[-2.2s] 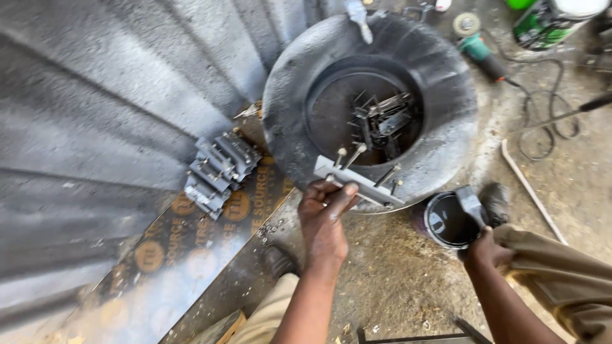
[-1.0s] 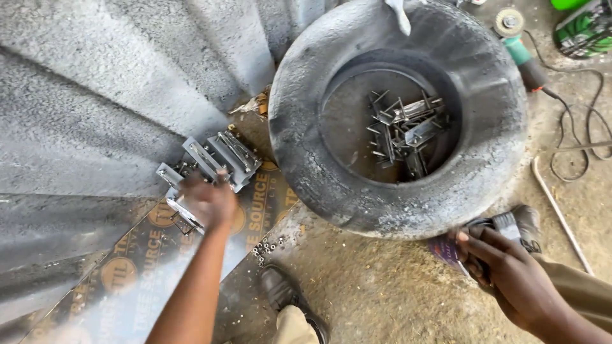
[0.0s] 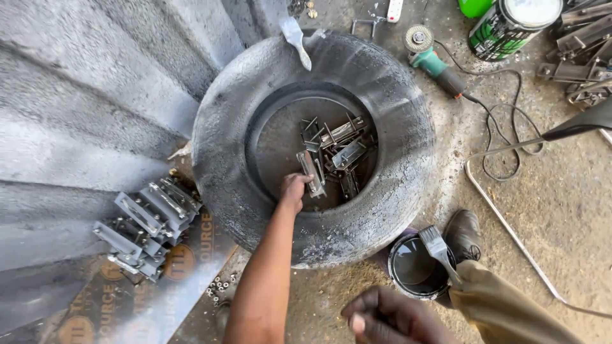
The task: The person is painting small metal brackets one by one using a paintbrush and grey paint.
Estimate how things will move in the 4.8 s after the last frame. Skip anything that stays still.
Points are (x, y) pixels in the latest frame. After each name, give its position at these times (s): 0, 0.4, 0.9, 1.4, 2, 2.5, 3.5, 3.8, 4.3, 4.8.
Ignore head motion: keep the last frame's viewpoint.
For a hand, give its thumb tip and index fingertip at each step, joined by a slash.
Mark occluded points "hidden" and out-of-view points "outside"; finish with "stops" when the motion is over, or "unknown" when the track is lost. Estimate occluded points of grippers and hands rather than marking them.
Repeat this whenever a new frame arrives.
metal angle bracket with holes: (311, 174) (371, 221) (331, 256) (298, 271) (311, 259) (336, 255) (317, 250) (323, 254) (324, 253) (359, 285)
metal clamp strip with bolts: hidden hidden (347, 278) (400, 209) hidden hidden (402, 209) stops
metal clamp strip with bolts: hidden hidden hidden hidden (324, 230) (347, 224) (376, 145) (398, 166) (409, 172) (415, 188)
left hand: (312, 174)/(311, 176) (360, 248)/(354, 228) (319, 246)/(334, 267) (282, 243)/(298, 253) (304, 238)/(314, 248) (327, 247)/(336, 248) (306, 241)/(313, 245) (306, 243)/(316, 247) (301, 239)/(311, 244) (333, 264)/(344, 270)
right hand: (354, 312)/(349, 305) (355, 256)/(372, 233) (353, 306)/(354, 272) (403, 202)/(408, 199) (313, 264)/(323, 254) (353, 274)/(352, 263) (389, 191)/(393, 172) (407, 185)/(406, 179) (386, 177)/(387, 168) (372, 295)/(380, 294)

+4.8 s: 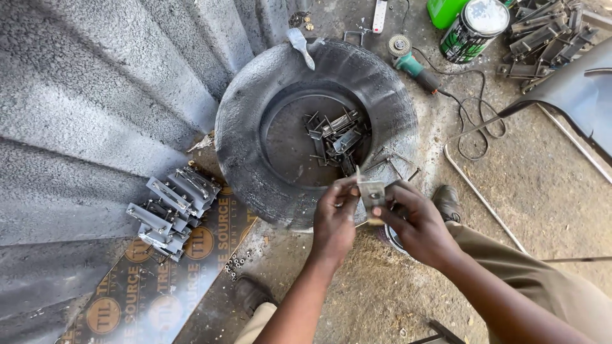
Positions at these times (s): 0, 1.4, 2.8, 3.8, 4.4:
metal angle bracket with holes: (370, 199) (330, 215) (324, 218) stops
paintbrush with grey paint: hidden (428, 212) (422, 222) (366, 204) (358, 216)
left hand: (351, 185)/(358, 192) (317, 226)/(328, 235) (308, 233)/(317, 241) (306, 238)/(312, 242) (304, 237)/(311, 243)
right hand: (379, 207)/(385, 207) (439, 221)/(445, 217) (451, 225)/(434, 224) (378, 194)/(378, 203) (363, 209)/(365, 216)

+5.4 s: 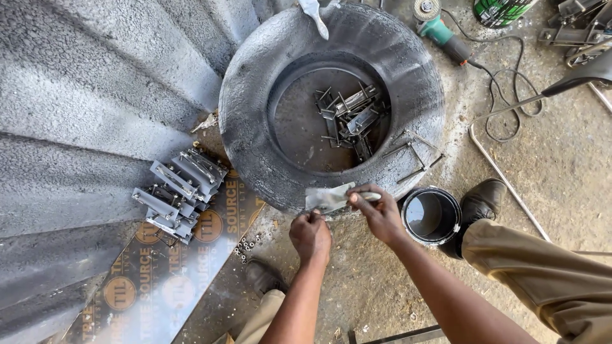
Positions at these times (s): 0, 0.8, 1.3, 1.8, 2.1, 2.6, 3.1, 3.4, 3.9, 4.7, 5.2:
metal angle bracket with holes: (330, 198) (334, 196) (326, 200) (327, 201) (328, 200) (325, 199) (333, 198) (344, 197) (341, 200) (347, 205) (346, 208)
paintbrush with grey paint: (346, 199) (360, 193) (356, 197) (345, 212) (385, 185) (351, 197) (384, 187) (410, 183) (381, 186) (397, 193) (368, 229)
left hand: (313, 211)/(322, 218) (321, 209)/(327, 214) (307, 215)/(320, 220) (310, 220)/(319, 224) (312, 216)/(323, 221) (309, 214)/(321, 219) (317, 208)/(327, 214) (329, 213)/(329, 217) (317, 240)/(309, 211) (327, 221)/(325, 225) (317, 232)/(322, 235)
right hand: (356, 193)/(353, 189) (371, 192)/(369, 187) (368, 200)/(367, 199) (351, 211)/(349, 212) (385, 184)/(384, 186) (363, 200)/(363, 199) (398, 182)/(396, 188) (431, 175)/(421, 182) (386, 185)/(389, 191) (402, 193)/(399, 202) (379, 220)/(373, 230)

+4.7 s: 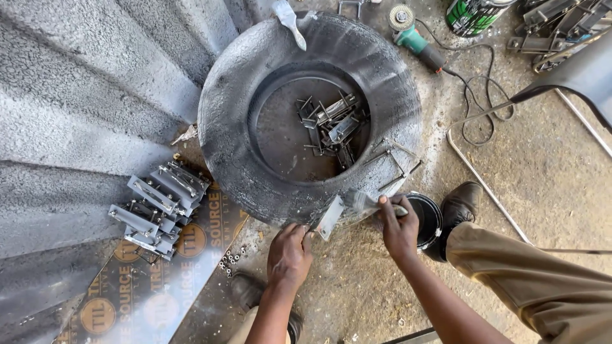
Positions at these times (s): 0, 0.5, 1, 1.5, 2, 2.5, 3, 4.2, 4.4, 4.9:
paintbrush with grey paint: (377, 204) (350, 241) (353, 237) (350, 238) (349, 249) (364, 230) (425, 228) (390, 211) (352, 211) (373, 201)
left hand: (309, 235)/(308, 239) (301, 246)/(305, 250) (299, 245)/(306, 246) (303, 242)/(307, 245) (300, 243)/(307, 244) (302, 245)/(306, 243) (306, 243)/(307, 234) stops
right hand: (382, 204)/(380, 213) (361, 232)/(355, 242) (369, 228)/(367, 239) (369, 223)/(363, 232) (366, 232)/(365, 244) (372, 231)/(368, 246) (426, 225)/(427, 230) (399, 200)/(398, 208) (359, 201)/(363, 205) (367, 208)/(373, 211)

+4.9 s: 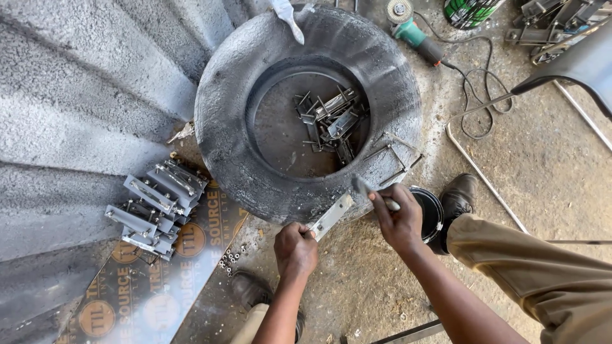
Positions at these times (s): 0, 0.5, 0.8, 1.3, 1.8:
paintbrush with grey paint: (374, 194) (358, 211) (355, 211) (359, 201) (376, 218)
right hand: (368, 201)/(374, 204) (363, 210)/(366, 215) (367, 207)/(367, 214) (374, 198)/(375, 202) (386, 208)/(387, 220)

